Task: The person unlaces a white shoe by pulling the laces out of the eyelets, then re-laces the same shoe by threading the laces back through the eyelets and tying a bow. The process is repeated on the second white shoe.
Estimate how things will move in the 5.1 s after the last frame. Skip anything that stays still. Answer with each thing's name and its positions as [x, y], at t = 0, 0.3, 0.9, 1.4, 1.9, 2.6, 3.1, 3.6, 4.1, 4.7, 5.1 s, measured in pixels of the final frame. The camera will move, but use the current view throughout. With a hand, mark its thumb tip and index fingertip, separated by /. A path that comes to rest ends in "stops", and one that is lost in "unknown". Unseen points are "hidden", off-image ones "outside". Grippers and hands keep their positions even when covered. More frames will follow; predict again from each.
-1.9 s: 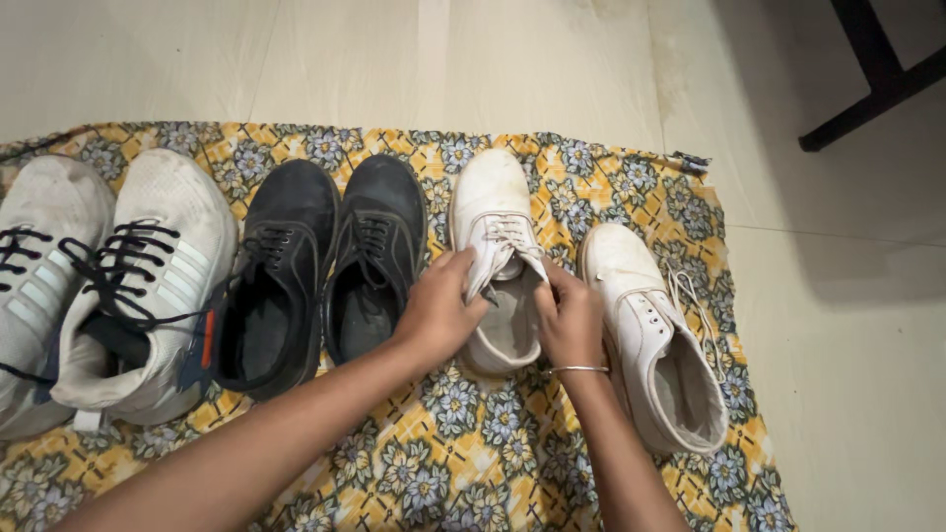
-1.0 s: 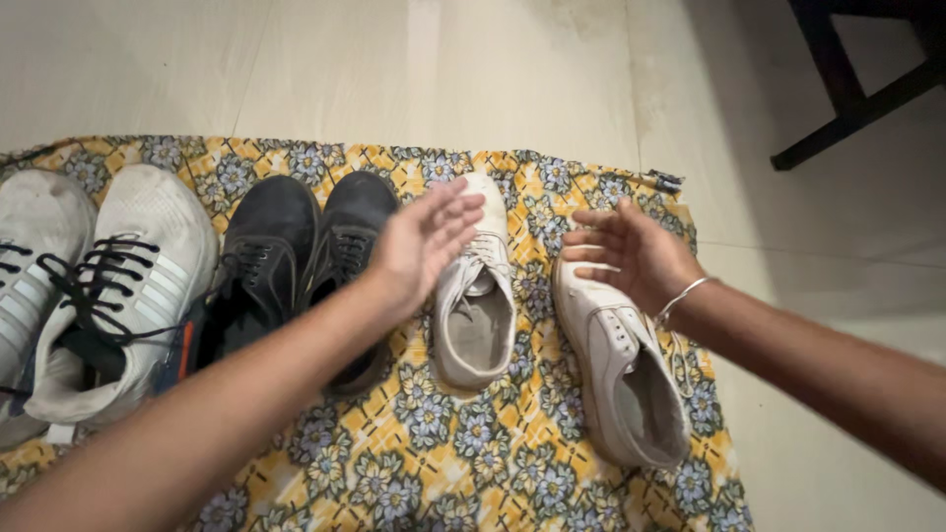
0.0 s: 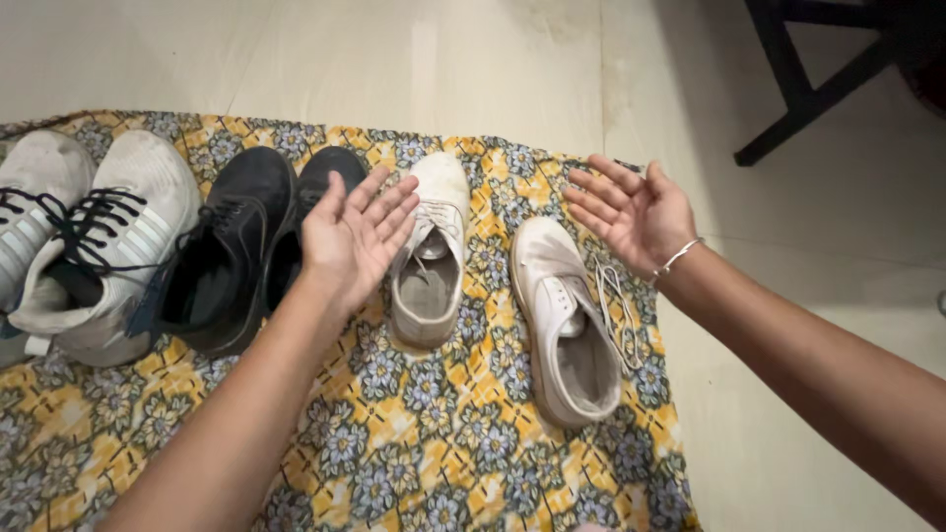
white canvas shoe: [565, 321] [565, 321] [576, 327] [592, 294] [566, 263] stops
white shoelace: [616, 310] [616, 310] [616, 310] [616, 310] [616, 310] [616, 310] [625, 323] [624, 324] [627, 327] [637, 269] [597, 240]
left hand: [334, 172]/[392, 169] [469, 212]/[474, 209] [569, 369]/[538, 307] [574, 342]/[549, 273] [548, 297]/[530, 239] [554, 294]/[527, 251] [622, 385]/[634, 353] [627, 389]/[632, 376] [619, 397]/[626, 375] [643, 286]/[616, 275] [568, 230]/[568, 229]
right hand: [657, 164]/[590, 164] [654, 203]/[614, 204] [604, 354]/[604, 331] [632, 328]/[625, 301] [602, 281]/[594, 259] [639, 265]/[631, 264] [631, 332]/[646, 330] [633, 336]/[641, 331] [639, 334]/[650, 336] [645, 274]/[646, 275] [637, 253]/[632, 248]

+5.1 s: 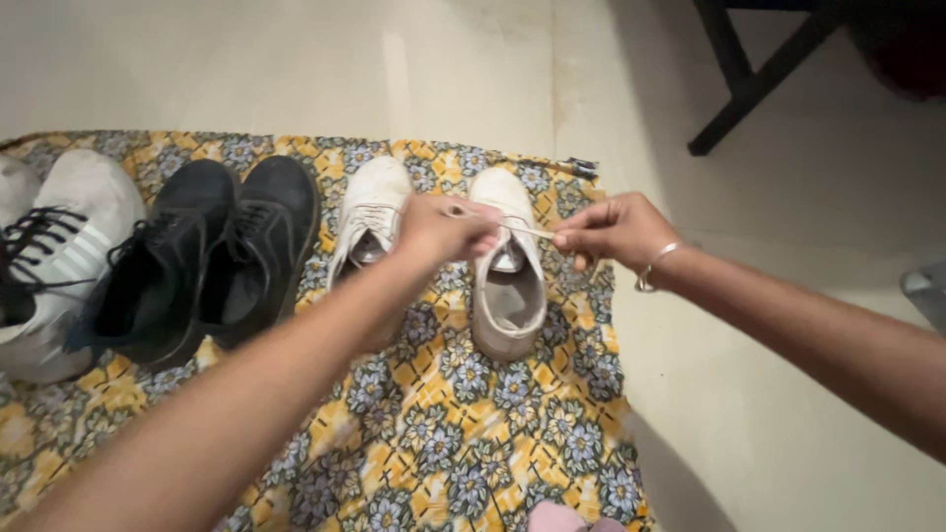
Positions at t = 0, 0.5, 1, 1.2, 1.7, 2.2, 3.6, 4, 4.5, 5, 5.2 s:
white shoelace: [522, 229] [472, 218] [420, 131] [412, 113] [396, 124] [385, 159] [398, 151] [392, 143] [342, 128] [349, 166] [365, 136]
left hand: [492, 220]/[494, 220] [358, 193]/[368, 199] [316, 158]/[324, 177] [314, 163]/[321, 175] [306, 177]/[307, 189] [303, 194]/[303, 202] [294, 188]/[294, 190] [293, 188]/[295, 189] [320, 219]/[325, 216] [423, 282]/[425, 251] [487, 283]/[490, 255]
right hand: [563, 240]/[560, 237] [579, 214]/[564, 212] [556, 211]/[553, 221] [558, 204]/[560, 219] [571, 205]/[570, 219] [584, 225]/[581, 227] [587, 214]/[581, 215] [588, 213]/[582, 214] [569, 242]/[565, 248] [537, 274]/[537, 272] [529, 272]/[524, 265]

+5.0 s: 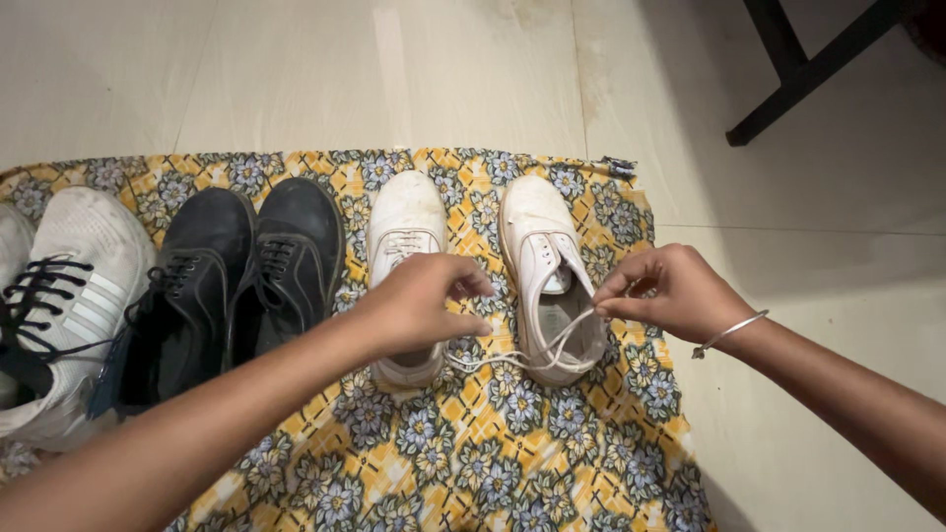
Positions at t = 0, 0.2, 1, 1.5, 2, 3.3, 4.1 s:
white shoelace: [529, 358] [555, 338] [624, 298] [627, 341] [588, 320] [565, 322] [564, 316]
left hand: [486, 330]/[482, 293] [560, 331]/[556, 296] [594, 343]/[594, 354] [581, 307]/[577, 306] [570, 268]/[563, 255] [571, 279]/[565, 257] [571, 260]/[563, 256]
right hand: [604, 309]/[603, 306] [598, 310]/[590, 301] [658, 227]/[656, 243] [623, 250]/[621, 244] [599, 255]/[599, 247] [584, 272]/[596, 247] [587, 270]/[597, 255]

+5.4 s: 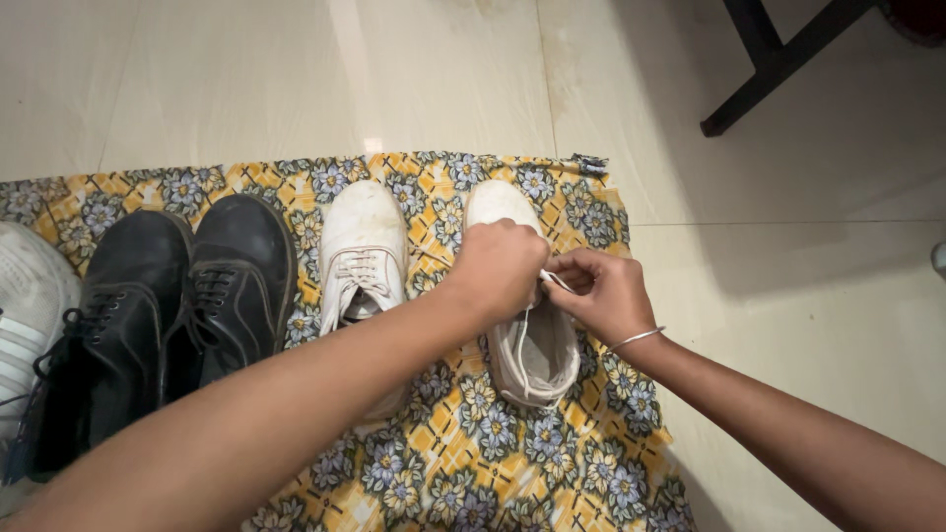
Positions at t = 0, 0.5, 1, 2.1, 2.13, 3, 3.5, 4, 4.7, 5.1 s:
white shoelace: [523, 332] [461, 267] [522, 319] [504, 263] [507, 263] [516, 272] [527, 272] [541, 275] [525, 281] [523, 311]
left hand: [524, 279]/[522, 266] [385, 264]/[376, 259] [522, 277]/[511, 263] [467, 265]/[465, 228] [477, 264]/[476, 233] [485, 252]/[485, 269] [472, 275]/[467, 283] [473, 272]/[478, 270] [477, 266]/[480, 257] [454, 286]/[465, 277]
right hand: [550, 284]/[552, 265] [549, 285]/[550, 269] [551, 289]/[550, 268] [558, 291]/[554, 281] [559, 292]/[555, 280] [560, 294]/[562, 293] [582, 284]/[580, 284] [616, 307]/[613, 298] [549, 287]/[557, 286] [566, 297]/[571, 277]

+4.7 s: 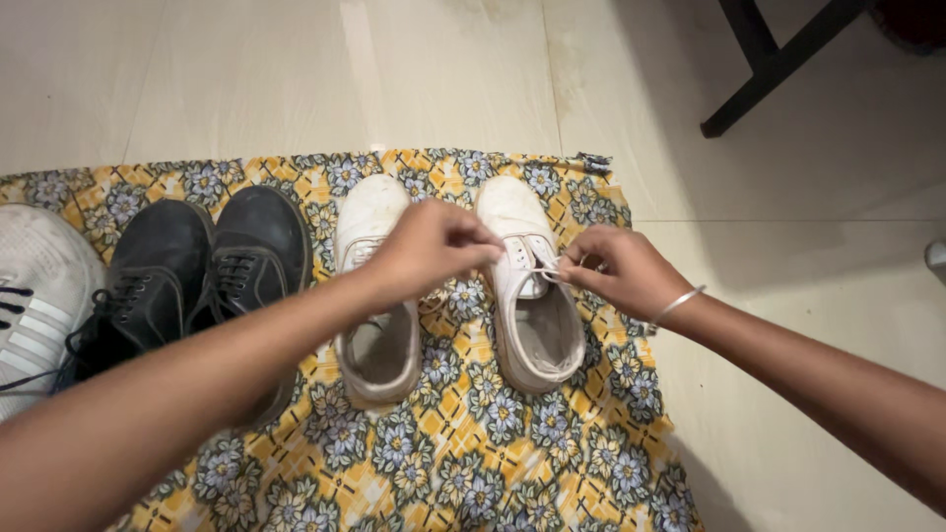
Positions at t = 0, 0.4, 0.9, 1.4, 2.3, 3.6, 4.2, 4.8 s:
white shoelace: [541, 270] [540, 298] [537, 281] [536, 294] [568, 303] [556, 300] [558, 302] [551, 281]
left hand: [496, 254]/[498, 246] [475, 272]/[485, 264] [451, 252]/[457, 244] [503, 278]/[500, 270] [545, 288]/[528, 252] [516, 274]/[516, 267] [514, 257]/[511, 260] [528, 266]/[525, 256]
right hand: [563, 277]/[571, 277] [581, 286]/[585, 267] [588, 308]/[615, 325] [552, 290]/[527, 252] [579, 276]/[578, 280] [545, 269]/[547, 271] [545, 261]/[547, 243] [526, 214]/[533, 224]

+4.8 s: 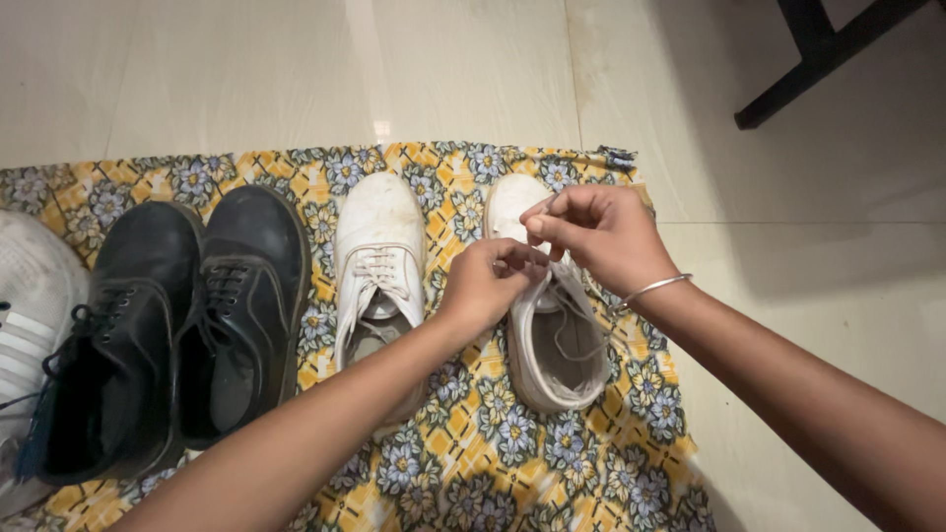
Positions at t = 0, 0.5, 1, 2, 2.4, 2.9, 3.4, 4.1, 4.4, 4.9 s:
white shoelace: [559, 293] [542, 208] [529, 211] [527, 229] [521, 234] [522, 236] [529, 235] [526, 232] [519, 226] [517, 225]
left hand: [535, 273]/[532, 261] [476, 227]/[488, 232] [453, 215]/[461, 219] [473, 222]/[459, 158] [533, 305]/[537, 301] [544, 333]/[544, 297] [542, 340]/[539, 280] [550, 301]/[548, 294] [551, 293]/[549, 285] [550, 306]/[548, 291]
right hand: [534, 222]/[542, 233] [680, 144]/[667, 156] [740, 147]/[717, 151] [659, 170]/[657, 175] [573, 245]/[573, 239] [581, 253]/[579, 249] [566, 264]/[564, 257] [571, 265]/[567, 255] [569, 269]/[569, 257] [577, 305]/[568, 271]

